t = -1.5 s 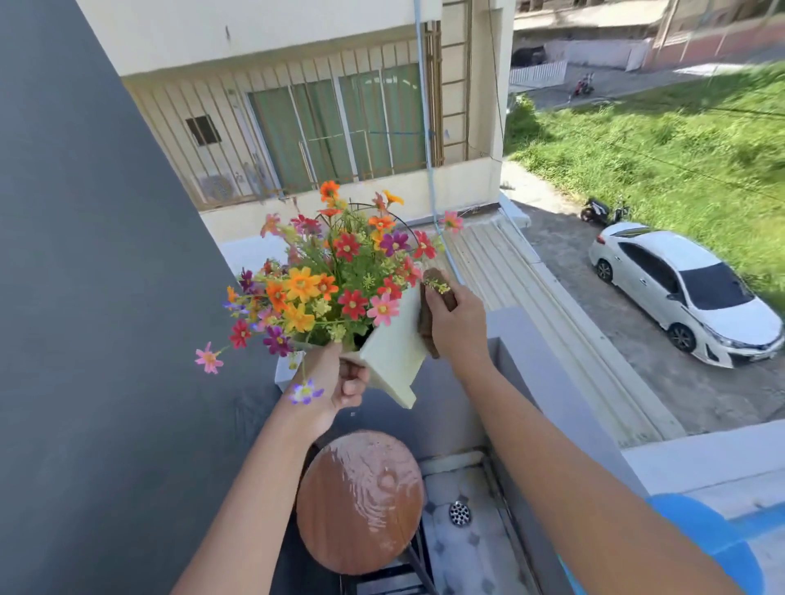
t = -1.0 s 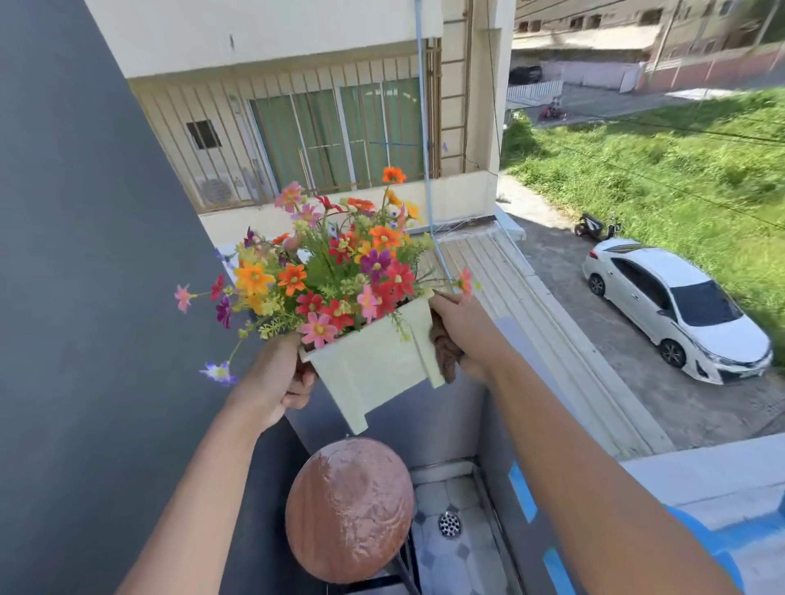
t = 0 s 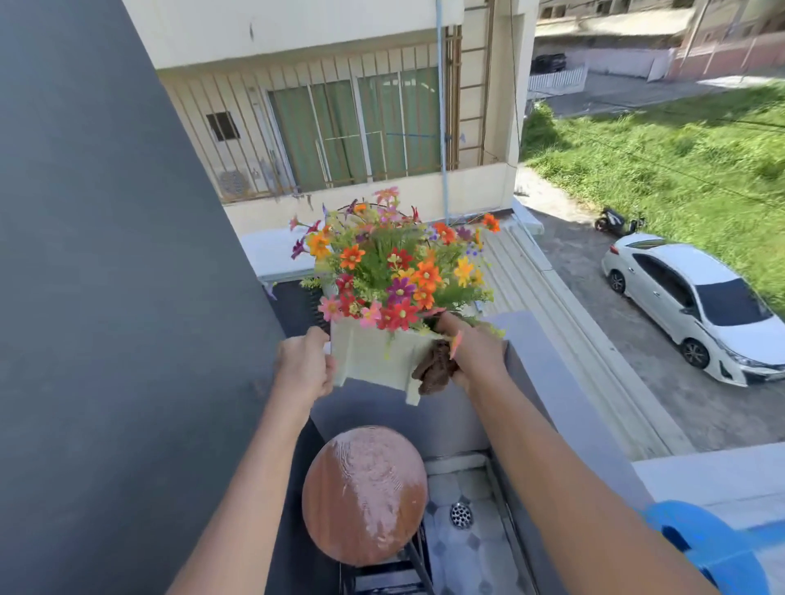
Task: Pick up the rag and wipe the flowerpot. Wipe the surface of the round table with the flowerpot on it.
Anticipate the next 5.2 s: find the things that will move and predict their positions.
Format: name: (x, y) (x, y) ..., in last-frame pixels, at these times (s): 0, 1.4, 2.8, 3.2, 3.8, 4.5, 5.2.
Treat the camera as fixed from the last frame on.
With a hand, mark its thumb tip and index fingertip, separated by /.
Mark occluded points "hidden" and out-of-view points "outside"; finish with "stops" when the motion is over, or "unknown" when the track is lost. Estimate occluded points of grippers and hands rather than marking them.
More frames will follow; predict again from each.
white flowerpot with colorful flowers: (383, 313) (341, 321) (300, 353) (307, 355) (299, 356) stops
brown rag: (434, 367) (401, 363) (375, 455) (327, 461) (371, 442) (312, 511) (329, 453)
left hand: (325, 336)/(336, 350) (353, 358)/(363, 368) (313, 385)/(327, 393) (315, 386)/(329, 391) (307, 381)/(320, 384) (307, 372)/(319, 376) (307, 378)/(320, 383)
right hand: (429, 320)/(430, 332) (396, 388)/(393, 350) (375, 445)/(379, 435) (338, 492)/(321, 475) (379, 470)/(366, 453) (324, 542)/(304, 527) (332, 483)/(320, 463)

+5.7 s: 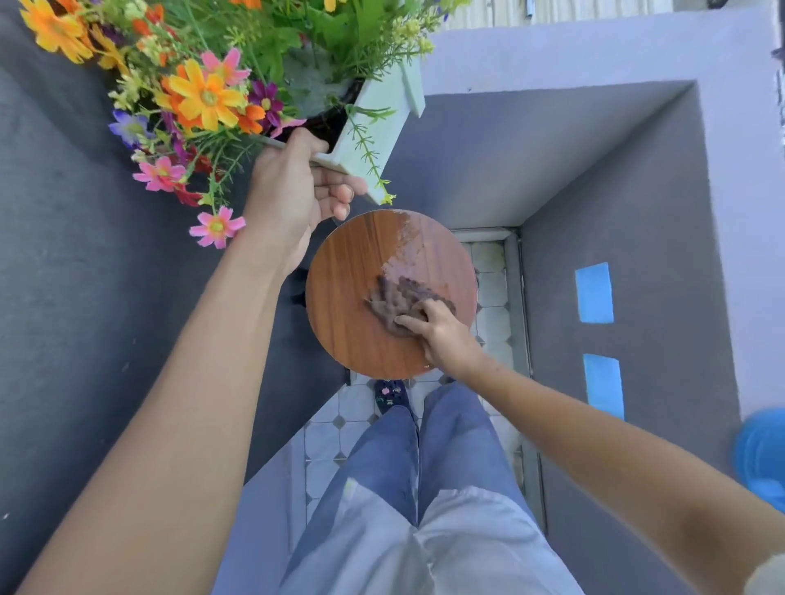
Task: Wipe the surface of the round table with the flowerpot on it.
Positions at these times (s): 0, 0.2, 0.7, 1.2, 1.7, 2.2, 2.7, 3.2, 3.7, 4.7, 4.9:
white flowerpot with colorful flowers: (304, 83) (318, 93) (334, 128) (313, 111) (312, 103) (311, 99) (299, 98) (283, 77) (275, 78) (289, 91) (300, 89)
brown rag: (402, 303) (445, 247) (348, 302) (463, 284) (446, 257) (377, 333) (422, 275) (406, 226) (312, 304) (405, 238) (333, 349)
left hand: (320, 152)/(348, 163) (334, 161)/(364, 172) (349, 188)/(377, 199) (330, 176)/(361, 188) (327, 174)/(359, 184) (324, 168)/(354, 181) (316, 170)/(346, 183) (300, 125)/(331, 138) (291, 123)/(323, 137) (307, 134)/(336, 152) (319, 137)/(349, 153)
right hand: (426, 334)/(401, 316) (456, 275)/(446, 261) (349, 348)/(332, 321) (471, 317)/(462, 301) (457, 272)/(455, 241) (383, 355)/(382, 327) (424, 297)/(423, 273) (399, 234)/(402, 219) (328, 322)/(314, 300) (402, 263)/(399, 242) (342, 375)/(333, 358)

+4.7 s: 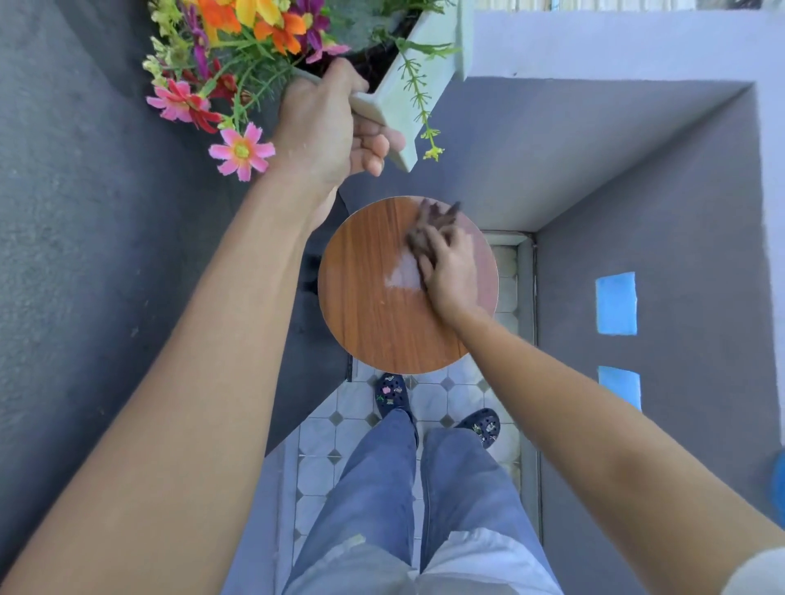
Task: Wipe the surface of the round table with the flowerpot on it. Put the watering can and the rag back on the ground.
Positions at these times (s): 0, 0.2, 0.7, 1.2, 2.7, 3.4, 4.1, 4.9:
white flowerpot with colorful flowers: (337, 43) (349, 40) (362, 60) (357, 61) (345, 67) (383, 163) (393, 291) (428, 291)
brown rag: (430, 228) (346, 340) (443, 296) (412, 305) (340, 286) (452, 325) (550, 398) outside
left hand: (353, 93)/(379, 120) (366, 98)/(395, 120) (370, 135)/(398, 152) (369, 136)/(397, 153) (358, 137)/(387, 155) (398, 247)/(419, 268) (443, 339)/(478, 362) (676, 413)/(661, 420)
right hand: (425, 255)/(425, 232) (353, 367)/(345, 348) (441, 325)/(445, 301) (440, 296)/(455, 261) (339, 322)/(334, 297) (455, 358)/(451, 335) (605, 403)/(558, 386) outside

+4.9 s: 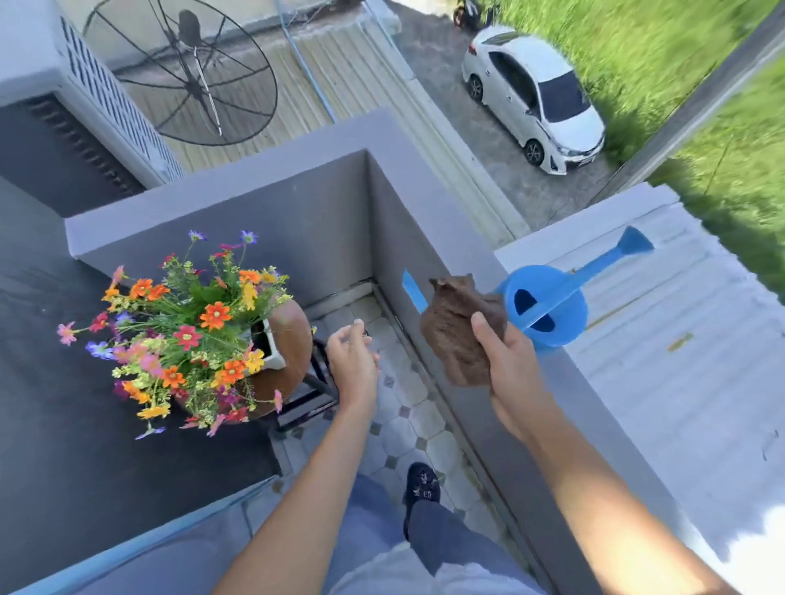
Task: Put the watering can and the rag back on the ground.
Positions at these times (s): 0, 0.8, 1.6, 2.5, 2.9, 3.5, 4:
brown rag: (461, 329) (747, 343) (478, 325) (392, 372) (387, 358) (371, 339) (362, 337)
blue watering can: (545, 307) (514, 308) (383, 306) (360, 349) stops
left hand: (356, 322)/(362, 332) (588, 271)/(599, 286) (386, 284)/(405, 303) (357, 343)/(367, 352) (367, 340)/(372, 347) (364, 336)/(363, 334) (357, 335)/(346, 326)
right hand: (473, 317)/(459, 312) outside/(733, 349) (488, 310)/(476, 305) (393, 380)/(390, 367) (392, 363)/(387, 351) (382, 332)/(381, 323) (375, 337)/(370, 331)

